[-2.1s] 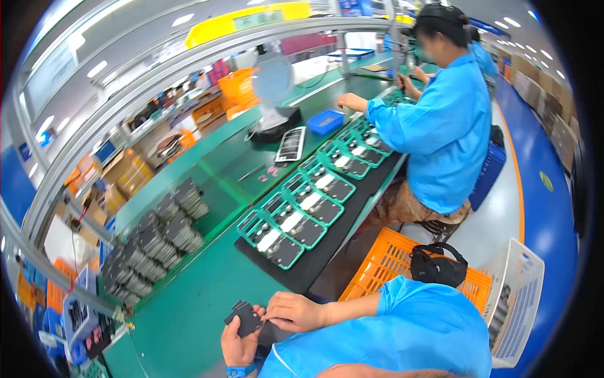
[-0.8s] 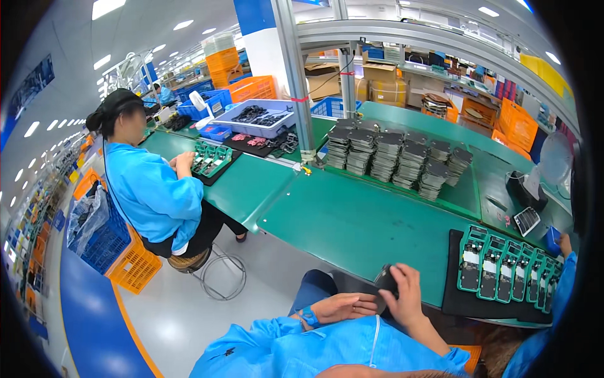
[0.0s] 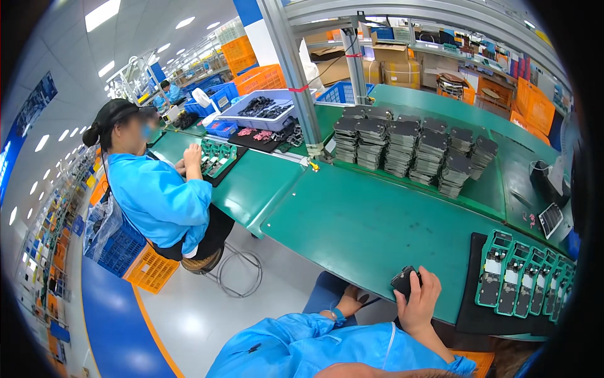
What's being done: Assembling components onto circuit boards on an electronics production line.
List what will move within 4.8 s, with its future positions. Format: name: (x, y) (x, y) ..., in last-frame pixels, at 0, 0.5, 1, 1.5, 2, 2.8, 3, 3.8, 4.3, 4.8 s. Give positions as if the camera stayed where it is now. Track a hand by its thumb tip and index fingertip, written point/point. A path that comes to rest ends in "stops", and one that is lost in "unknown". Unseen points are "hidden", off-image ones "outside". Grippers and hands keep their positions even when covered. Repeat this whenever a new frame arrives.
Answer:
black mat carrying four green housings: (218, 163) (218, 163) (218, 163) (218, 163) (218, 163) (218, 163) (218, 163) (303, 206) (370, 242) (370, 240)
small stack of black cover plates: (404, 282) (399, 283) (397, 284) (398, 284) (401, 282) (399, 281) (398, 282) (403, 284) (444, 282) (402, 307)
left hand: (368, 295)/(364, 282) (364, 309)/(362, 299) (351, 325)/(347, 320) (350, 314)/(344, 314) (368, 316)/(361, 315) (316, 273)/(311, 271) (296, 243)/(280, 232) (336, 252)/(334, 250) (423, 301)/(427, 291) (395, 292)/(415, 298)
right hand: (399, 294)/(413, 274) (393, 296)/(408, 277) (392, 297)/(405, 278) (394, 297)/(407, 278) (396, 294)/(408, 276) (394, 294)/(407, 277) (394, 294)/(406, 276) (396, 296)/(416, 277) (432, 296)/(451, 273) (394, 325)/(403, 301)

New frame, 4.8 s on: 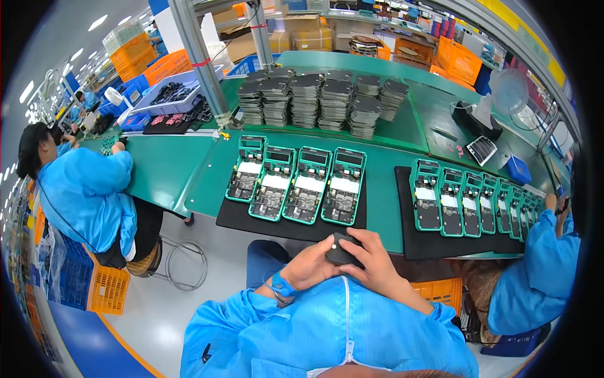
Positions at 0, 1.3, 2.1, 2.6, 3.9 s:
small stack of black cover plates: (343, 250) (301, 242) (280, 241) (278, 240) (252, 242)
left hand: (330, 237)/(354, 238) (293, 246)/(308, 236) (272, 243)/(289, 234) (269, 243)/(285, 234) (242, 244)/(256, 236)
right hand: (342, 271)/(342, 244) (326, 239)/(325, 220) (305, 221)/(298, 207) (302, 233)/(295, 211) (275, 227)/(264, 207)

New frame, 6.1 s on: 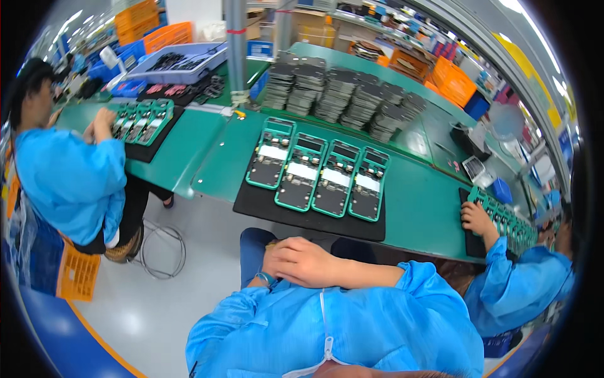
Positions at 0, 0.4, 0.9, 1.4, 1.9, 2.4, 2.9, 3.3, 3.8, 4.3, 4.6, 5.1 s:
black mat carrying four green housings: (313, 185) (313, 185) (327, 176) (432, 195) (470, 211) stops
left hand: (292, 252)/(292, 245) (241, 211)/(236, 211) (231, 193)/(226, 187) (359, 213)/(359, 202) (406, 224)/(409, 211) (364, 212)/(366, 203) (351, 206)/(352, 195) (349, 210)/(347, 199) (370, 219)/(367, 207) stops
right hand: (281, 271)/(272, 258) (366, 230)/(380, 207) (359, 231)/(367, 214) (440, 238)/(445, 229) (452, 252)/(457, 246) (379, 219)/(381, 209) (366, 215)/(372, 204) (364, 219)/(367, 211) (383, 229)/(385, 223) stops

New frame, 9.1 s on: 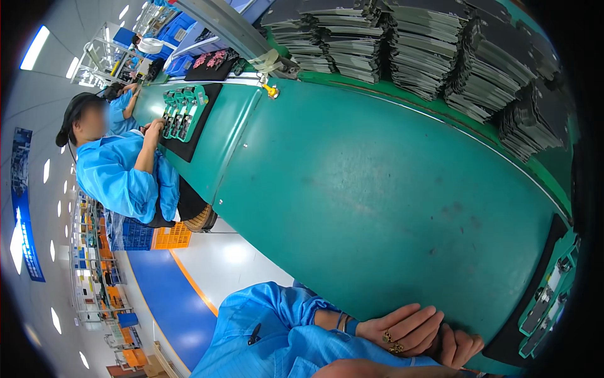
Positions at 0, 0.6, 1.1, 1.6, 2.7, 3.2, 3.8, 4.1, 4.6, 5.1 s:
left hand: (430, 329)/(436, 321) (430, 329)/(435, 323) (428, 329)/(434, 322) (429, 324)/(434, 319) (359, 297)/(358, 290) (338, 275)/(342, 277) (334, 271)/(334, 271) (341, 277)/(337, 271) (343, 279)/(340, 272) (348, 279)/(344, 269)
right hand: (440, 331)/(452, 324) (562, 252)/(538, 236) (535, 311)/(530, 295) (448, 321)/(455, 312) (473, 295)/(476, 293) (480, 282)/(482, 280) (465, 302)/(475, 297) (464, 303)/(474, 297) (464, 303)/(473, 299) (466, 303)/(477, 295)

